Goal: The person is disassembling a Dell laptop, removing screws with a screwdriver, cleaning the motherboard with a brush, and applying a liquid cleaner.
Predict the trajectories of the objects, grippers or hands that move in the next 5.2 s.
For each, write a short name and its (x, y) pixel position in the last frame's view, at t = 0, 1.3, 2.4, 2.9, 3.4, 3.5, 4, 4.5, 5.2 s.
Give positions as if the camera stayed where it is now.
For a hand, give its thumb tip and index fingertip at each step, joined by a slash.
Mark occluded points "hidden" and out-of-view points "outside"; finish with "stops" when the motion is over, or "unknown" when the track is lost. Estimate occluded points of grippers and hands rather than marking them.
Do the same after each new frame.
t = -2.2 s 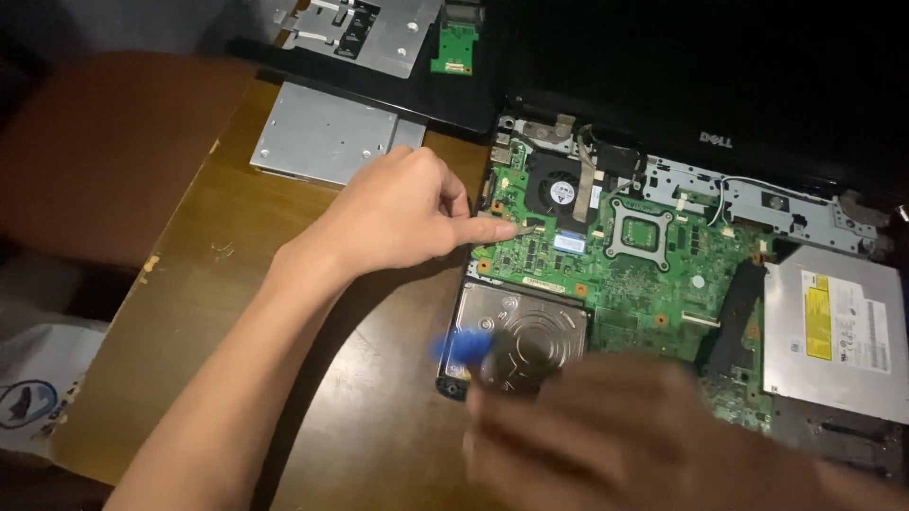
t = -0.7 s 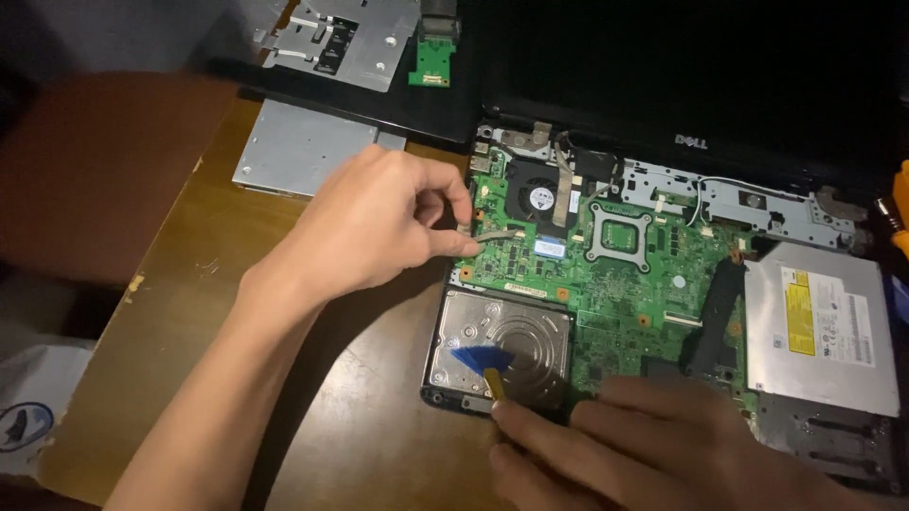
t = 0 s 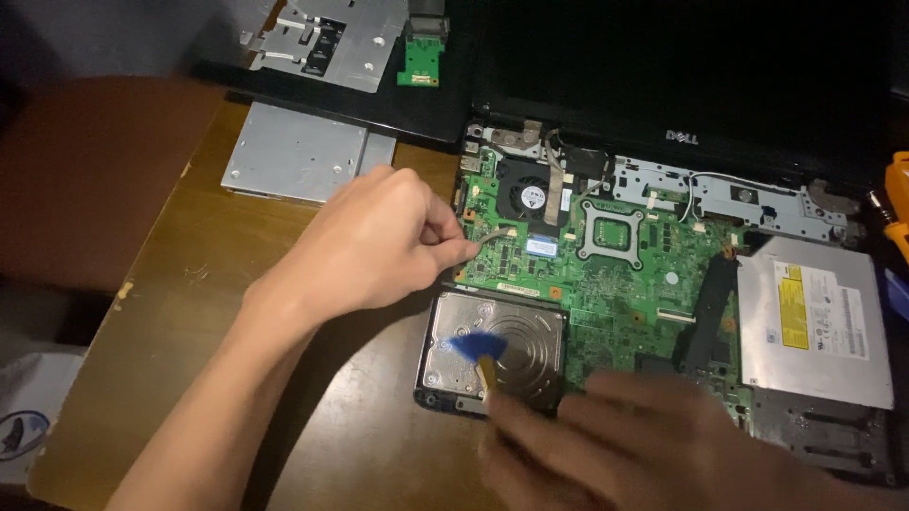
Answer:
small blue-bristled fan brush: (489, 378) (472, 427) (536, 444) (525, 469) (660, 396) (688, 381) (836, 301) (827, 381) (888, 338)
left hand: (474, 249)/(448, 281) (480, 263)/(442, 282) (490, 164)/(475, 175) (543, 204)/(527, 141) (554, 213)/(517, 147) (557, 212)/(511, 145) (551, 197)/(510, 140) (537, 197)/(504, 142) (534, 197)/(503, 144)
right hand: (501, 464)/(492, 445) (494, 510)/(473, 455) (547, 507)/(530, 396) (585, 489)/(554, 463) outside outside (877, 275)/(845, 284) (824, 403)/(825, 407) outside/(900, 342)

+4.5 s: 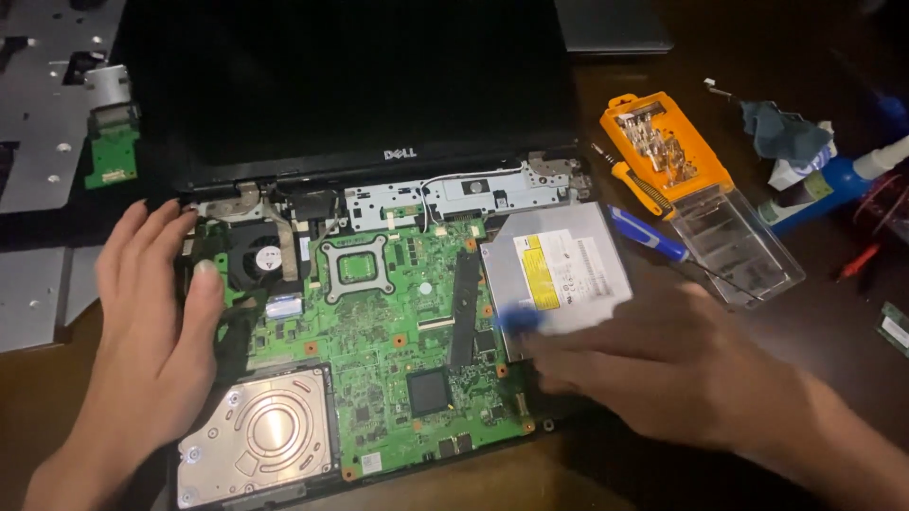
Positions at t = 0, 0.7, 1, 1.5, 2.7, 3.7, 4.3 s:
small blue-bristled fan brush: (545, 338) (583, 280) (637, 352) (588, 245) (672, 339) (658, 277) (546, 359)
right hand: (545, 361)/(551, 362) (620, 300)/(590, 281) (648, 350)/(636, 352) (617, 237)/(597, 257) (692, 347)/(677, 330) (694, 295)/(693, 270) (599, 355)/(610, 361)

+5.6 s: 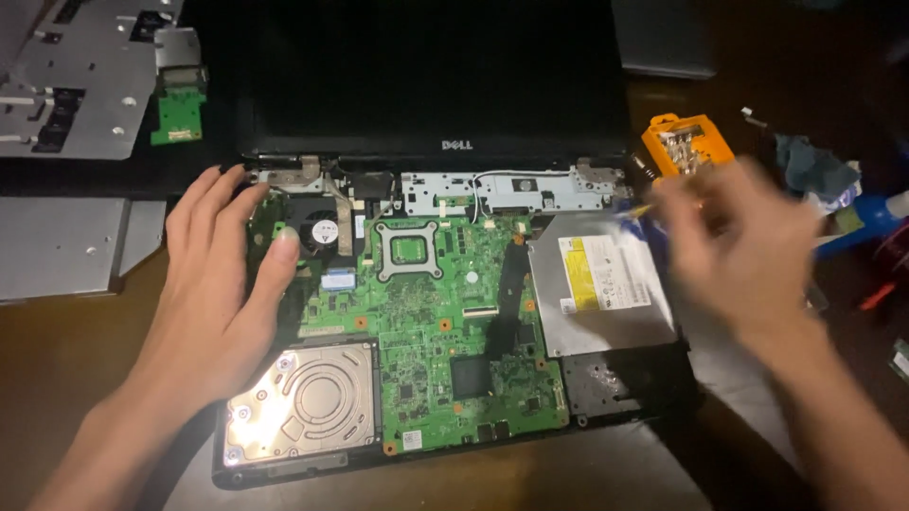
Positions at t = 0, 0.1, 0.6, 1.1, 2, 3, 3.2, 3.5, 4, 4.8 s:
small blue-bristled fan brush: (642, 210) (599, 232) (635, 416) (661, 388) (693, 405) (651, 391) (690, 397) (623, 387) (670, 388) (671, 398)
right hand: (666, 187)/(664, 205) (623, 248)/(614, 254) (690, 430)/(702, 429) (692, 416)/(689, 409) (768, 394)/(753, 403) (706, 413)/(678, 397) (767, 410)/(756, 403) (637, 423)/(624, 385) (715, 404)/(713, 386) (731, 431)/(723, 417)

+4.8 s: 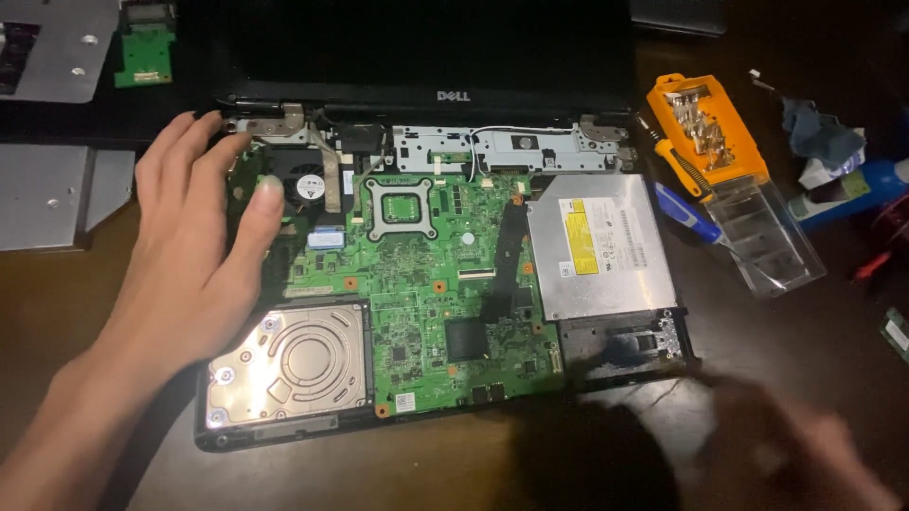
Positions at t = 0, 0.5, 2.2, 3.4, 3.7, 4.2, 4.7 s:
small blue-bristled fan brush: (670, 365) (653, 358) (744, 370) (665, 358) (678, 355) (605, 387) (652, 356)
right hand: (731, 397)/(723, 384) (721, 402)/(684, 377) (816, 386)/(797, 383) (700, 386)/(681, 348) (736, 369)/(719, 376) (662, 422)/(645, 385) (665, 384)/(680, 356)

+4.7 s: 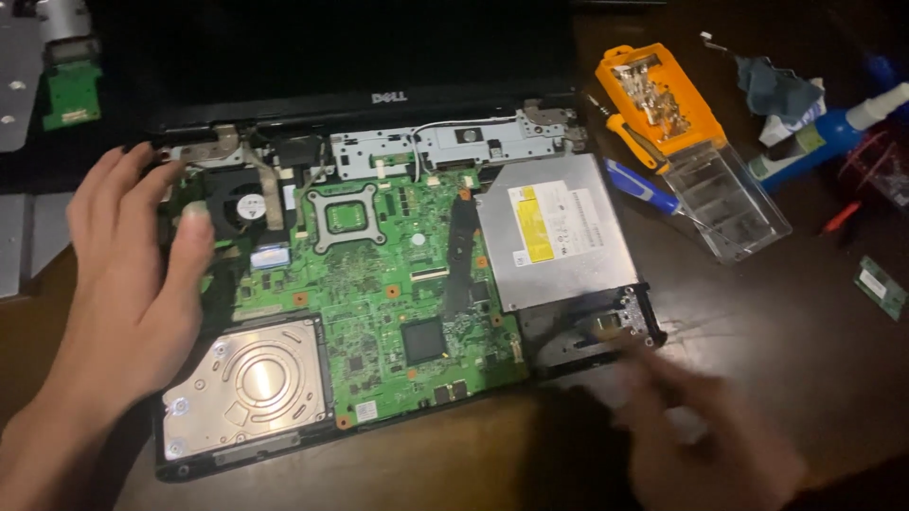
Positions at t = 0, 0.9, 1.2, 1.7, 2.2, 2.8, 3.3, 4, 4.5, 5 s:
small blue-bristled fan brush: (611, 335) (632, 327) (526, 365) (513, 353) (524, 351) (525, 344) (516, 362) (691, 325) (685, 306) (651, 339)
right hand: (626, 361)/(636, 332) (660, 356)/(645, 324) (572, 434)/(543, 366) (642, 405)/(541, 367) (584, 417)/(550, 343) (551, 425)/(530, 343) (535, 467)/(535, 390) (759, 334)/(742, 334) (717, 320)/(710, 313) (708, 338)/(693, 334)

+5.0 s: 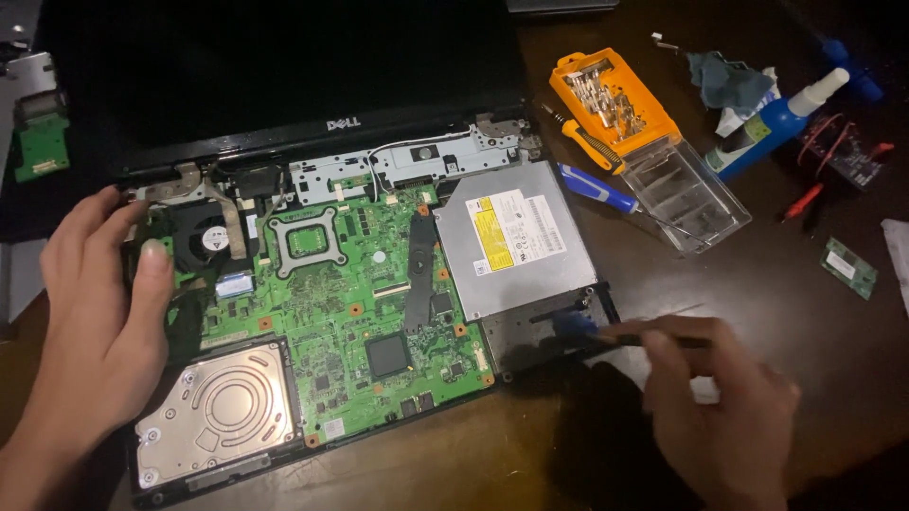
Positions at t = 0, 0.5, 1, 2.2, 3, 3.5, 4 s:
small blue-bristled fan brush: (614, 336) (589, 360) (596, 327) (525, 114) (533, 107) (476, 95) (322, 105)
left hand: (156, 259)/(142, 206) (155, 257)/(145, 208) (160, 258)/(143, 208) (180, 258)/(149, 203) stops
right hand: (665, 331)/(653, 329) (624, 353)/(615, 348) (644, 332)/(625, 318) (526, 73)/(534, 77) (538, 55)/(546, 69) (495, 33)/(497, 54) (295, 46)/(318, 63)

